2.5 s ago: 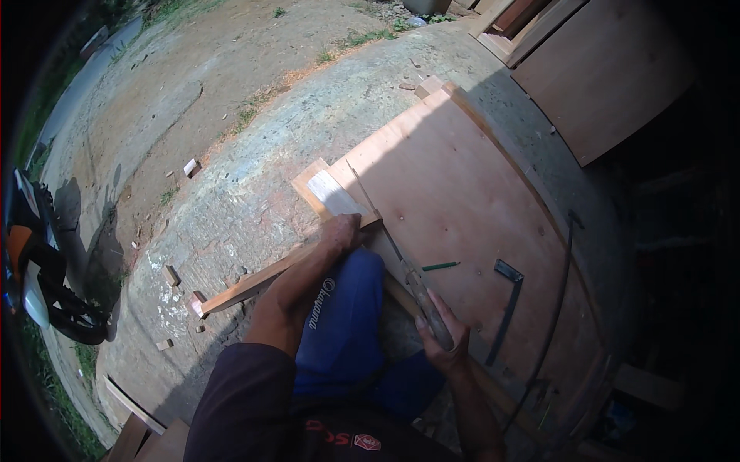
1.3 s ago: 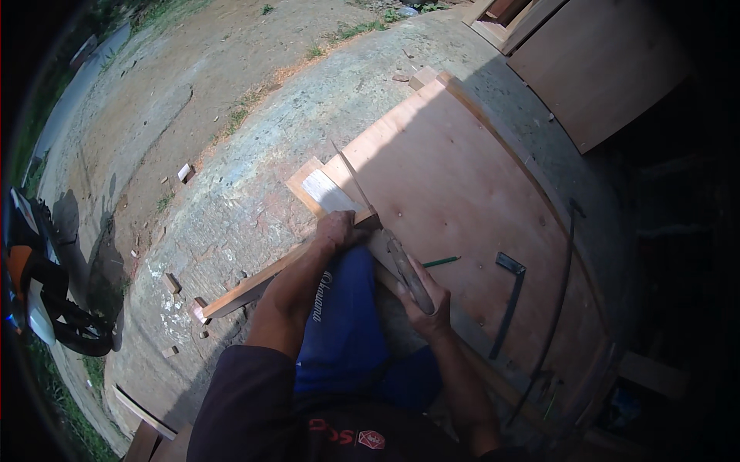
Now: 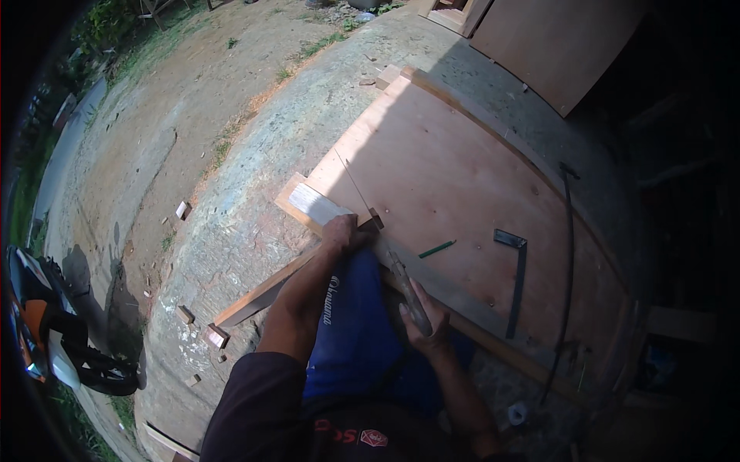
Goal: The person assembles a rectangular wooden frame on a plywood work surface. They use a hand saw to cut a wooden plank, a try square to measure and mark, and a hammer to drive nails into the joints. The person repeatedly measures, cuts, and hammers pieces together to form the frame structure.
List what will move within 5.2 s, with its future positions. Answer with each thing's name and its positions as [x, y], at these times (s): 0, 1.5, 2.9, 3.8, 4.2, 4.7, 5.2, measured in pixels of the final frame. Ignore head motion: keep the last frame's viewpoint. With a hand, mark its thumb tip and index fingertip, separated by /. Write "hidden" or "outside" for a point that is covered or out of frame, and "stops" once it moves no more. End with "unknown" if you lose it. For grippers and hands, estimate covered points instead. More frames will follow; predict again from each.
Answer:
hand saw with wooden handle: [385, 243] [404, 259] [403, 254] [398, 266] [387, 227] stops
wooden plank: [289, 275] [298, 277] [293, 278] [287, 259] [291, 260] [291, 260] [370, 215]
right hand: [405, 307]/[416, 279] [432, 326]/[439, 297] [435, 327]/[442, 299] [408, 348]/[424, 321] [397, 290]/[411, 260] [389, 284]/[405, 253] [400, 303]/[411, 273]

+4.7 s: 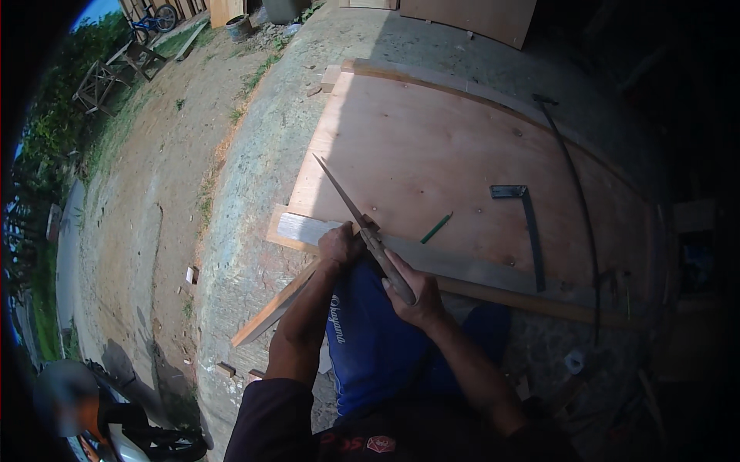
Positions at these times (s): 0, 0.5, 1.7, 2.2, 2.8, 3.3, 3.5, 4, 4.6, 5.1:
hand saw with wooden handle: [362, 228] [364, 231] [364, 222] [369, 228] [365, 226] [365, 223] [405, 289] [374, 253] [481, 250] [475, 240]
wooden plank: [296, 289] [354, 217] [283, 290] [282, 290] [279, 291] [286, 290] [287, 285] [297, 290] [322, 303] [365, 240]
left hand: [367, 236]/[352, 232] [357, 227]/[340, 226] [364, 228]/[348, 223] [365, 232]/[348, 225] [362, 235]/[345, 229] [365, 235]/[348, 231] [360, 237]/[342, 232] [362, 235]/[347, 230] [384, 263]/[359, 228] [379, 257]/[352, 223]
right hand: [388, 283]/[390, 247] [405, 298]/[405, 265] [397, 282]/[399, 250] [398, 288]/[401, 255] [393, 294]/[394, 261] [394, 290]/[396, 257] [448, 364]/[451, 334] [422, 323]/[428, 288] [504, 352]/[519, 322] [468, 304]/[465, 289]

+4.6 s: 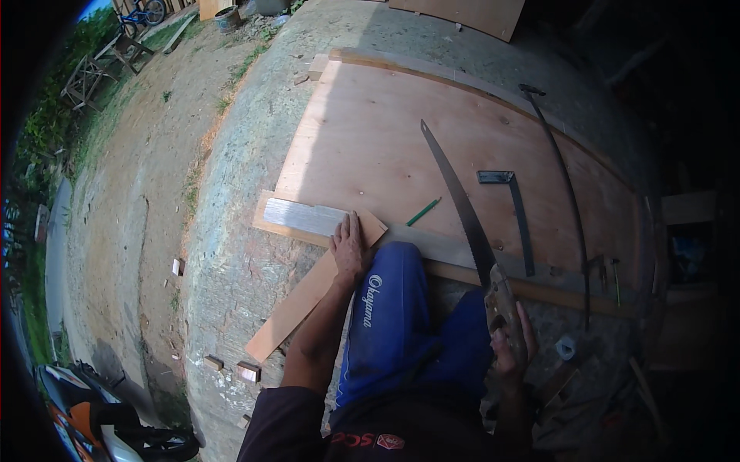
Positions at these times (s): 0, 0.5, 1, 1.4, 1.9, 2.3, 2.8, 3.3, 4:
hand saw with wooden handle: [475, 231] [471, 222] [443, 215] [450, 209] stops
wooden plank: [312, 289] [356, 225] [284, 275] [280, 275] [281, 291] [308, 275] [225, 185] [283, 291] [278, 262]
left hand: [375, 248]/[351, 213] [370, 242]/[343, 208] [327, 230]/[313, 204] [331, 217]/[325, 208] [312, 246]/[294, 220] [333, 260]/[311, 220] [97, 102]/[147, 64] [234, 269]/[253, 251] [261, 253]/[272, 250]
right hand: [500, 335]/[514, 305] [462, 289]/[459, 272] [432, 273]/[429, 252] [472, 293]/[487, 279] [461, 357]/[469, 350] [491, 308]/[500, 294] [352, 314]/[349, 249] [346, 326]/[338, 283] [309, 289]/[296, 254]

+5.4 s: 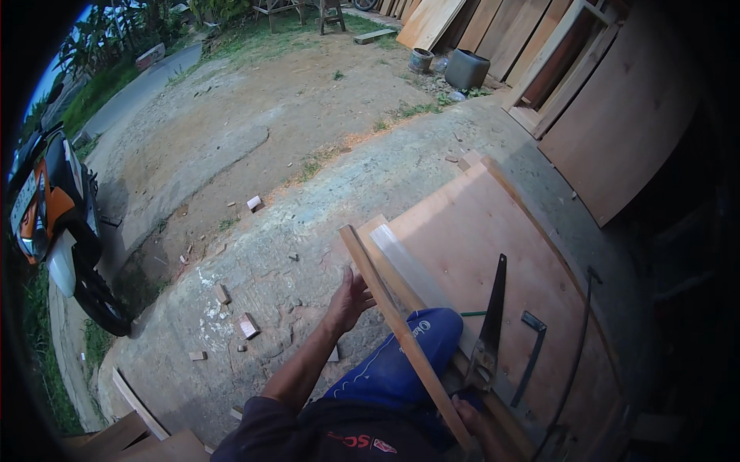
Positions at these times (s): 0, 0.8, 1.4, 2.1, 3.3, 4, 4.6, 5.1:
wooden plank: [401, 333] [465, 188] [510, 254] [478, 241] [430, 204] [438, 201] stops
left hand: [342, 267]/[364, 269] [470, 178]/[467, 184] [505, 313]/[521, 290] [396, 230]/[394, 229] [378, 196]/[357, 195] [417, 203]/[402, 218] [420, 204]/[405, 219] [387, 206]/[384, 208]
right hand: [455, 398]/[441, 413] [475, 385]/[479, 368] [504, 351]/[530, 328] [461, 274]/[458, 273] [491, 204]/[498, 193] [435, 298]/[450, 299] [435, 296]/[449, 297] [437, 303]/[452, 300]

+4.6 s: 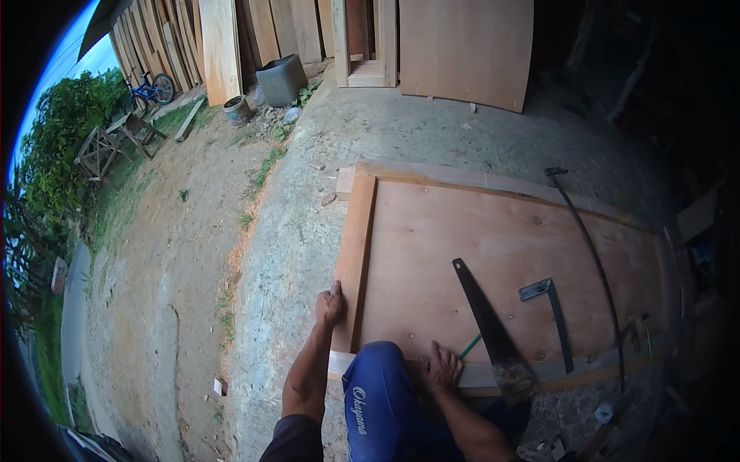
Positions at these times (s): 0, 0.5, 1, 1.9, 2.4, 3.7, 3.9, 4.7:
wooden plank: [354, 261] [356, 264] [353, 268] [345, 262] [335, 255] [344, 260] stops
hammer with green handle: [646, 335] [646, 335] [646, 335] [646, 335] [646, 335] hidden hidden [443, 334]
left hand: [337, 281]/[338, 302] [310, 317]/[311, 314] [350, 347]/[325, 341] [341, 339]/[323, 331] [315, 326]/[305, 321] [575, 381]/[589, 361] [577, 382]/[592, 362] [309, 322]/[285, 315]
right hand: [422, 358]/[436, 342] [430, 357]/[442, 341] [370, 349]/[372, 331] [358, 351]/[362, 330] [535, 407]/[543, 397] unknown

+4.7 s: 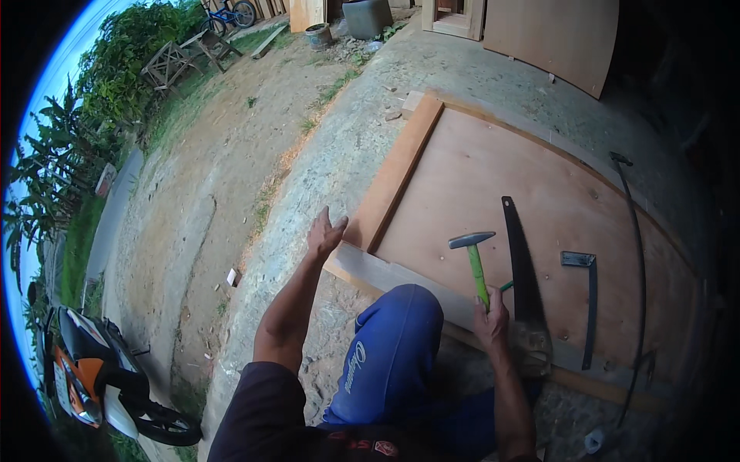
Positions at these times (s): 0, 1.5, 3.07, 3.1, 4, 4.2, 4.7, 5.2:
wooden plank: [397, 171] [401, 176] [398, 176] [399, 178] [406, 172] [408, 168] [415, 160] [417, 155]
hammer with green handle: [478, 268] [394, 254] [413, 263] [417, 263] [439, 253] [456, 223] [455, 103] [453, 106]
left hand: [345, 218]/[324, 208] [359, 238]/[343, 235] [365, 242]/[359, 246] [364, 242]/[359, 246] [380, 227]/[361, 208] [402, 206]/[376, 193] [407, 211]/[375, 197] [408, 211]/[376, 198]
right hand: [479, 299]/[483, 289] [417, 278]/[401, 255] [410, 277]/[420, 257] [410, 276]/[419, 257] [432, 261]/[434, 251] [448, 233]/[451, 219] [454, 122]/[456, 103] [455, 118]/[455, 99]

